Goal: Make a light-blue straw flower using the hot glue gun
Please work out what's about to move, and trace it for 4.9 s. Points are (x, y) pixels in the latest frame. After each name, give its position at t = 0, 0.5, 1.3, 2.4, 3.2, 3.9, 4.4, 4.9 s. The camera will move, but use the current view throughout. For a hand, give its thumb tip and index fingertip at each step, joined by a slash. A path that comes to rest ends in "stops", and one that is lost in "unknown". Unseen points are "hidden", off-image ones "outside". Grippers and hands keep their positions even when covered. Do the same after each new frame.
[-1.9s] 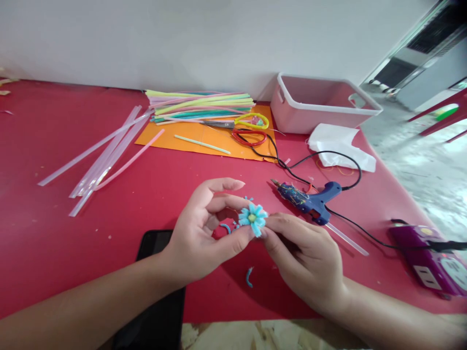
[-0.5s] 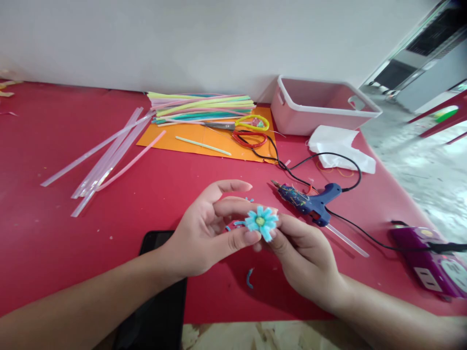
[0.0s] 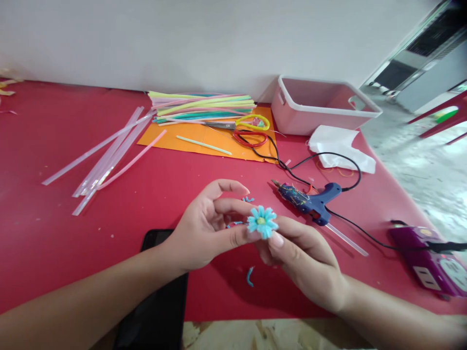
light-blue straw flower: (262, 223) (258, 222) (254, 222) (256, 233) (253, 238) (259, 232) (262, 208) (231, 180)
left hand: (263, 230)/(243, 197) (259, 231)/(245, 197) (264, 237)/(245, 196) (266, 258)/(271, 196) (271, 266)/(288, 220) (273, 269)/(286, 226) (266, 228)/(261, 226) (248, 199)/(238, 205)
right hand: (270, 238)/(258, 253) (263, 234)/(264, 258) (260, 234)/(260, 252) (262, 239)/(258, 256) (256, 238)/(246, 247) (249, 240)/(245, 247) (251, 241)/(258, 240) (282, 209)/(275, 203)

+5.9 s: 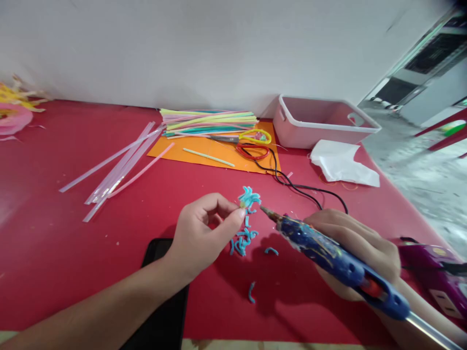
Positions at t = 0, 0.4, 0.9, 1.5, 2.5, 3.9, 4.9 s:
blue hot glue gun: (334, 259) (320, 253) (320, 253) (320, 251) (319, 250) (318, 248) (316, 249)
left hand: (241, 211)/(235, 221) (243, 213)/(235, 223) (245, 213)/(237, 222) (245, 210)/(238, 218) (244, 206)/(242, 212) (238, 205)/(238, 213) (241, 209)/(231, 219)
right hand: (316, 249)/(304, 238) (304, 254)/(300, 239) (307, 251)/(303, 244) (307, 252)/(302, 237) (305, 252)/(300, 234) (304, 253)/(299, 233) (307, 248)/(304, 241)

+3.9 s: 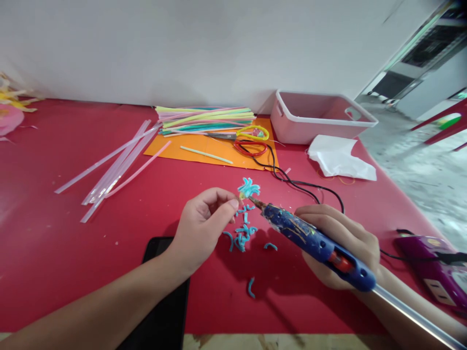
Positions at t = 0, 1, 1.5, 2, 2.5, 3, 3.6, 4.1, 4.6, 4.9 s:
left hand: (236, 202)/(236, 209) (239, 205)/(229, 215) stops
right hand: (302, 247)/(297, 227) (304, 243)/(302, 235) (303, 246)/(296, 230) (303, 244)/(298, 233) (305, 245)/(300, 232) (299, 246)/(294, 229) (299, 247)/(294, 229) (304, 245)/(301, 236) (307, 246)/(303, 237) (305, 247)/(300, 230)

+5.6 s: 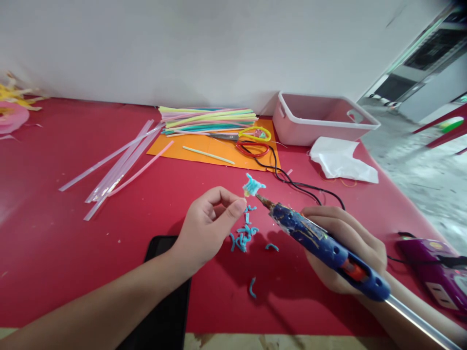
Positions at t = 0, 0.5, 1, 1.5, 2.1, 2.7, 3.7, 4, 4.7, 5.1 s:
blue hot glue gun: (325, 247) (318, 246) (311, 242) (313, 243) (315, 244) (314, 245) (321, 246) (313, 239) stops
right hand: (310, 246)/(305, 229) (303, 247)/(299, 231) (303, 245)/(299, 231) (302, 246)/(299, 231) (303, 244)/(301, 234) (303, 245)/(300, 234) (305, 249)/(301, 231) (302, 245)/(300, 228) (299, 246)/(297, 228) (298, 247)/(296, 228)

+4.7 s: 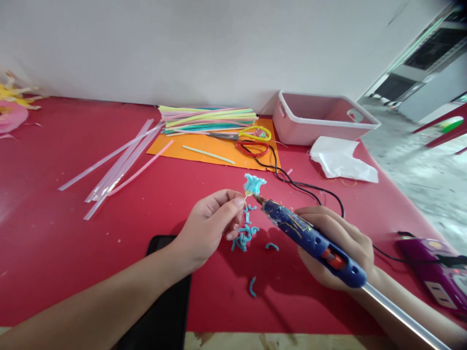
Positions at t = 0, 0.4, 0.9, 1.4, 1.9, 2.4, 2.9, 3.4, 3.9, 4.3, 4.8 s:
blue hot glue gun: (309, 239) (311, 239) (309, 241) (308, 242) (312, 243) (317, 246) (316, 244) (318, 245) (314, 244) (312, 244) (310, 243)
right hand: (299, 245)/(297, 227) (298, 247)/(296, 227) (297, 246)/(293, 226) (297, 245)/(295, 227) (299, 245)/(298, 233) (303, 242)/(303, 236) (302, 246)/(300, 233) (301, 247)/(297, 231) (301, 246)/(296, 231) (300, 244)/(296, 228) (300, 241)/(294, 226)

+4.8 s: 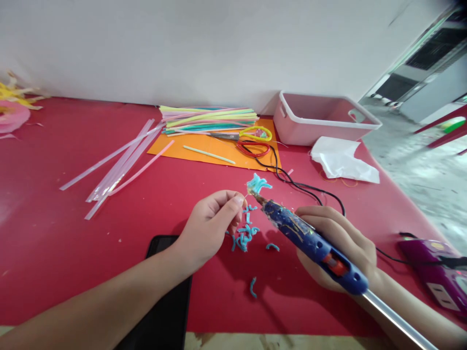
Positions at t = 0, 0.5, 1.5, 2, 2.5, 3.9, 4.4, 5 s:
light-blue straw flower: (258, 185) (256, 183) (258, 185) (257, 186) (255, 186) (257, 185) (258, 188) (283, 227)
blue hot glue gun: (311, 243) (310, 244) (307, 243) (310, 244) (313, 246) (304, 242) (307, 249) (325, 219)
left hand: (242, 198)/(240, 216) (248, 196)/(243, 213) (250, 201)/(245, 211) (248, 204)/(246, 213) (247, 204)/(245, 213) (248, 200)/(246, 212) (248, 205)/(243, 218) (269, 230)/(257, 247)
right hand: (301, 241)/(295, 227) (303, 240)/(294, 227) (301, 239)/(294, 227) (301, 240)/(294, 226) (303, 242)/(299, 233) (299, 239)/(291, 226) (303, 240)/(292, 228) (317, 224)/(315, 207)

